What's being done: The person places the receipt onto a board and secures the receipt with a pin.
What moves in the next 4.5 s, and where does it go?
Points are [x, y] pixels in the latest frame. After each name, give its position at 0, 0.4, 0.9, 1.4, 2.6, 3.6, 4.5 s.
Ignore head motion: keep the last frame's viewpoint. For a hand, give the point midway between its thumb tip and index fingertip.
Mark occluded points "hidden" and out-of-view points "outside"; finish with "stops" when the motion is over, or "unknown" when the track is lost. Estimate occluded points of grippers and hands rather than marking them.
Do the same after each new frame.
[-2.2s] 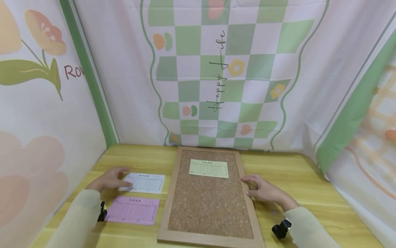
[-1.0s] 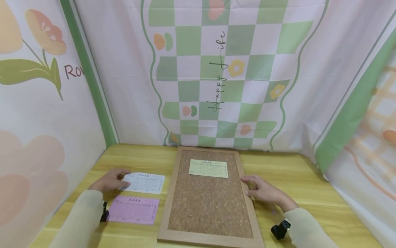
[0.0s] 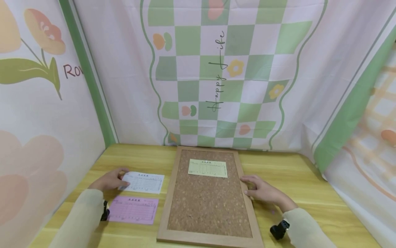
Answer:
white receipt: [142, 183] [142, 182] [142, 181] [142, 179] [144, 172] [150, 169] [165, 170]
left hand: [137, 178] [135, 177] [135, 175] [135, 172] [136, 166] [142, 163] [156, 164]

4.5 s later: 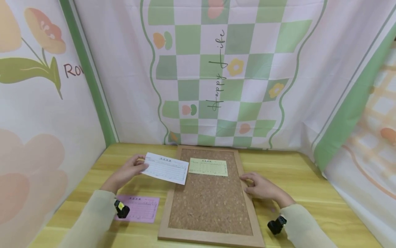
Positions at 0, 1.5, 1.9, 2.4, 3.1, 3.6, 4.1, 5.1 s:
white receipt: [165, 169] [190, 171] [195, 173] [201, 174] [205, 176] [207, 179] [207, 181] [207, 185]
left hand: [157, 163] [180, 165] [185, 167] [190, 168] [193, 169] [195, 173] [195, 176] [196, 180]
right hand: [250, 183] [241, 178] [234, 177] [230, 178] [236, 181] [237, 183] [238, 184] [238, 187]

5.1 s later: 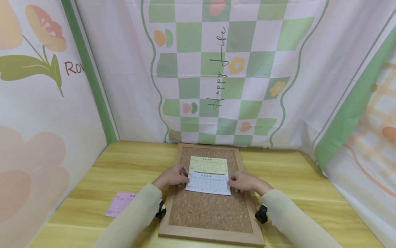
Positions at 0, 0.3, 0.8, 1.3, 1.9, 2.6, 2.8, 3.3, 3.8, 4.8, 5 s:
right hand: [238, 185] [238, 185] [238, 186] [238, 186] [238, 186] [238, 186] [238, 186] [239, 183] [246, 180] [267, 182] [269, 184]

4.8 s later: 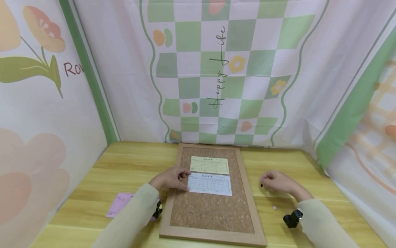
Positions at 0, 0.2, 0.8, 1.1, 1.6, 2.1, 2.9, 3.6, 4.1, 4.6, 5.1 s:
black push pin: [262, 185] [262, 185] [261, 186] [261, 186] [261, 186] [258, 183] [246, 175] [228, 172] [218, 173] [209, 173] [207, 174]
right hand: [268, 182] [270, 183] [269, 185] [269, 185] [269, 184] [266, 181] [254, 174] [236, 172] [226, 172] [218, 172] [216, 172]

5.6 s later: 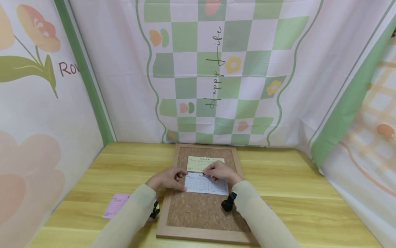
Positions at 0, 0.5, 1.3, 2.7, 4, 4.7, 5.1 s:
right hand: [213, 172] [212, 172] [213, 173] [215, 174] [241, 177] [249, 180] [249, 180]

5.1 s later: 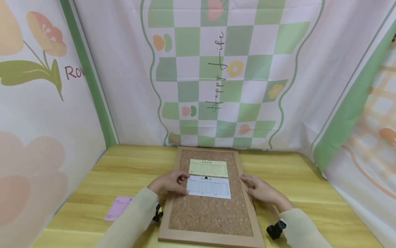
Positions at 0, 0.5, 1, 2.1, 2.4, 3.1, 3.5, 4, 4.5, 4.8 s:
pink receipt: [119, 207] [119, 207] [119, 207] [119, 207] [119, 207] [133, 209] stops
left hand: [198, 184] [195, 182] [184, 182] [141, 194] [133, 196] [128, 201] stops

